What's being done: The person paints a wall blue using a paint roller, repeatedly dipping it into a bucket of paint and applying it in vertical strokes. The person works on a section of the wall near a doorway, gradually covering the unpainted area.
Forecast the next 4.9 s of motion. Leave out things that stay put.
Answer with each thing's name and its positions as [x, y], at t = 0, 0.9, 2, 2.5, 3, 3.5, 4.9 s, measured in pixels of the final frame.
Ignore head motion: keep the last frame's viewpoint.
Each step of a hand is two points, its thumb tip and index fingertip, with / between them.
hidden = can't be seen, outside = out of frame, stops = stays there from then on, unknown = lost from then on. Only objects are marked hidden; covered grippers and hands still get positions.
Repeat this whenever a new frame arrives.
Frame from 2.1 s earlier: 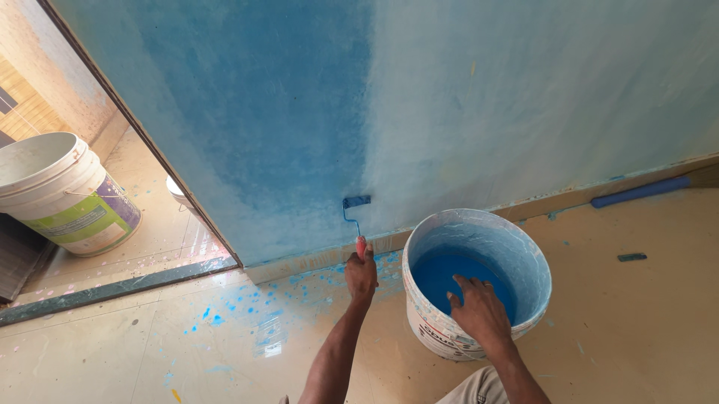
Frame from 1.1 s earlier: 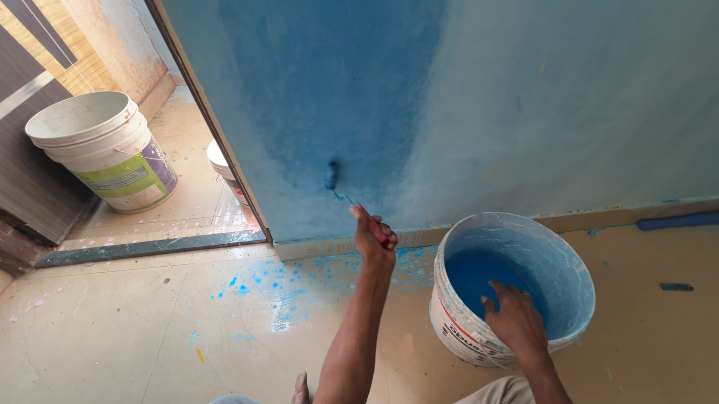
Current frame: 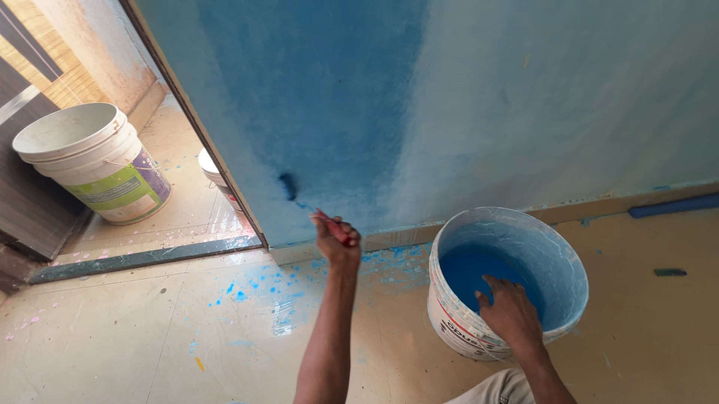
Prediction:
small paint roller with red handle: [303, 206] [350, 200] [282, 204] [296, 202] [332, 199] [348, 202] [292, 202]
left hand: [313, 218]/[338, 220] [354, 215]/[377, 222] [289, 220]/[315, 221] [302, 220]/[327, 223] [335, 219]/[360, 224] [346, 221]/[370, 231] [298, 228]/[298, 242]

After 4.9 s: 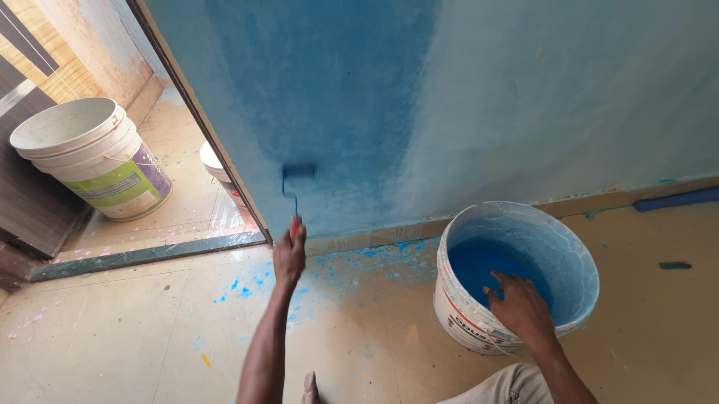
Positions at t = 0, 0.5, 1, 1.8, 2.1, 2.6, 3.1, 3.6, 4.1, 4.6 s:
small paint roller with red handle: [295, 198] [295, 133] [316, 166] [335, 141] [341, 219] [355, 179] [359, 169] [368, 274] [360, 157] [338, 77]
left hand: [302, 223]/[302, 237] [303, 175]/[307, 196] [323, 197]/[322, 217] [344, 181]/[345, 199] [350, 236]/[346, 252] [362, 208]/[361, 224] [368, 199]/[368, 218] [387, 330]/[363, 303] [372, 335]/[342, 303] [382, 340]/[352, 305]
right hand: [488, 290]/[497, 274] [490, 293]/[498, 276] [488, 291]/[496, 273] [486, 291]/[496, 274] [483, 291]/[492, 272] [482, 290]/[492, 272] [486, 285]/[499, 262] [366, 319]/[363, 317] [369, 196]/[362, 197] [343, 124]/[339, 137]

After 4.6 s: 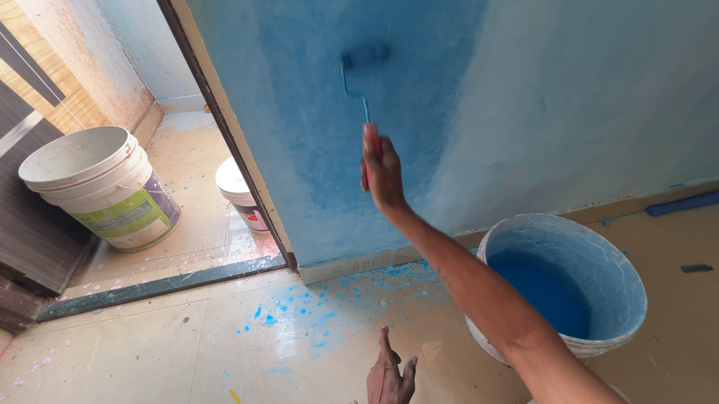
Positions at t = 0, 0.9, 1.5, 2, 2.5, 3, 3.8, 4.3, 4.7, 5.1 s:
small paint roller with red handle: [364, 99] [364, 171] [336, 122] [324, 84] [324, 98] [322, 98] [313, 92] [321, 109] stops
left hand: [412, 362]/[378, 327] [419, 365]/[386, 328] [420, 366]/[387, 329] [420, 368]/[388, 329] [423, 367]/[390, 328] [425, 364]/[390, 325] stops
right hand: [370, 144]/[364, 157] [368, 201]/[362, 212] [343, 162]/[339, 177] [332, 130]/[330, 147] [331, 143]/[332, 159] [325, 139]/[327, 154] [329, 134]/[335, 153] [330, 138]/[338, 159] stops

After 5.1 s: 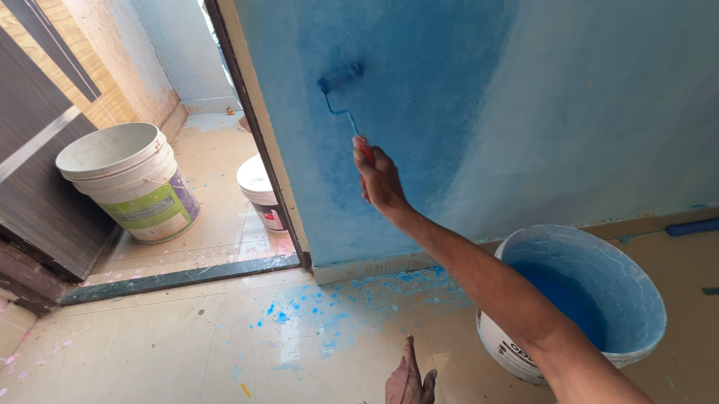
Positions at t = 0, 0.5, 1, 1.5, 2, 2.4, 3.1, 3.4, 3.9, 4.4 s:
small paint roller with red handle: [349, 113] [332, 100] [332, 81] [343, 97] [428, 89] [358, 82] [363, 79] [419, 70] [354, 75] [400, 84]
right hand: [355, 146]/[355, 164] [329, 133]/[324, 155] [332, 124]/[326, 146] [346, 132]/[343, 148] [459, 110]/[475, 109] [395, 100]/[417, 101] [399, 96]/[422, 94] [454, 88]/[475, 81] [389, 93]/[413, 91] [432, 102]/[452, 95]

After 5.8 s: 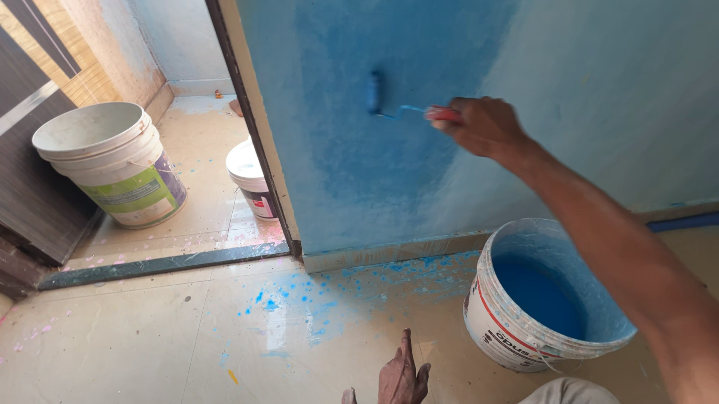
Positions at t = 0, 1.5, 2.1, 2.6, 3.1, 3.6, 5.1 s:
small paint roller with red handle: [407, 108] [392, 111] [428, 104] [341, 102] [428, 88] [420, 93] [377, 47]
right hand: [435, 126]/[451, 121] [422, 131]/[438, 124] [460, 125]/[475, 117] [373, 122]/[391, 121] [459, 105]/[476, 96] [451, 113]/[468, 106] [394, 85]/[406, 104]

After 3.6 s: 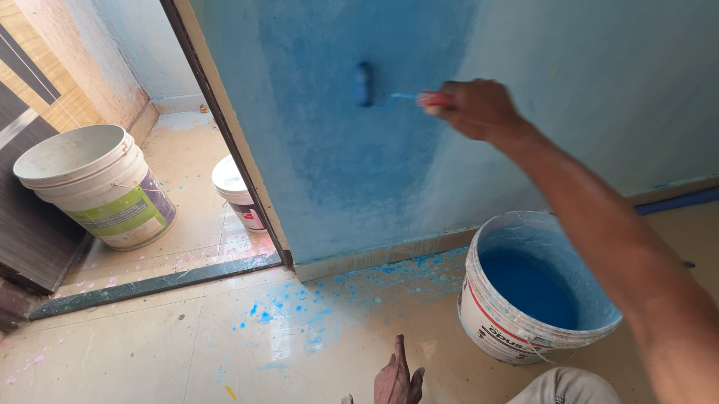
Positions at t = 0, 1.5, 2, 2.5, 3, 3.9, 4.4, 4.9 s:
small paint roller with red handle: [398, 95] [349, 54] [382, 161] [381, 149] [374, 98] [398, 81] [397, 151] [395, 184]
right hand: [429, 113]/[445, 105] [369, 90]/[383, 108] [382, 185]/[377, 203] [378, 174]/[373, 188] [376, 130]/[370, 153] [399, 119]/[388, 135] [401, 175]/[390, 197] [398, 203]/[389, 223]

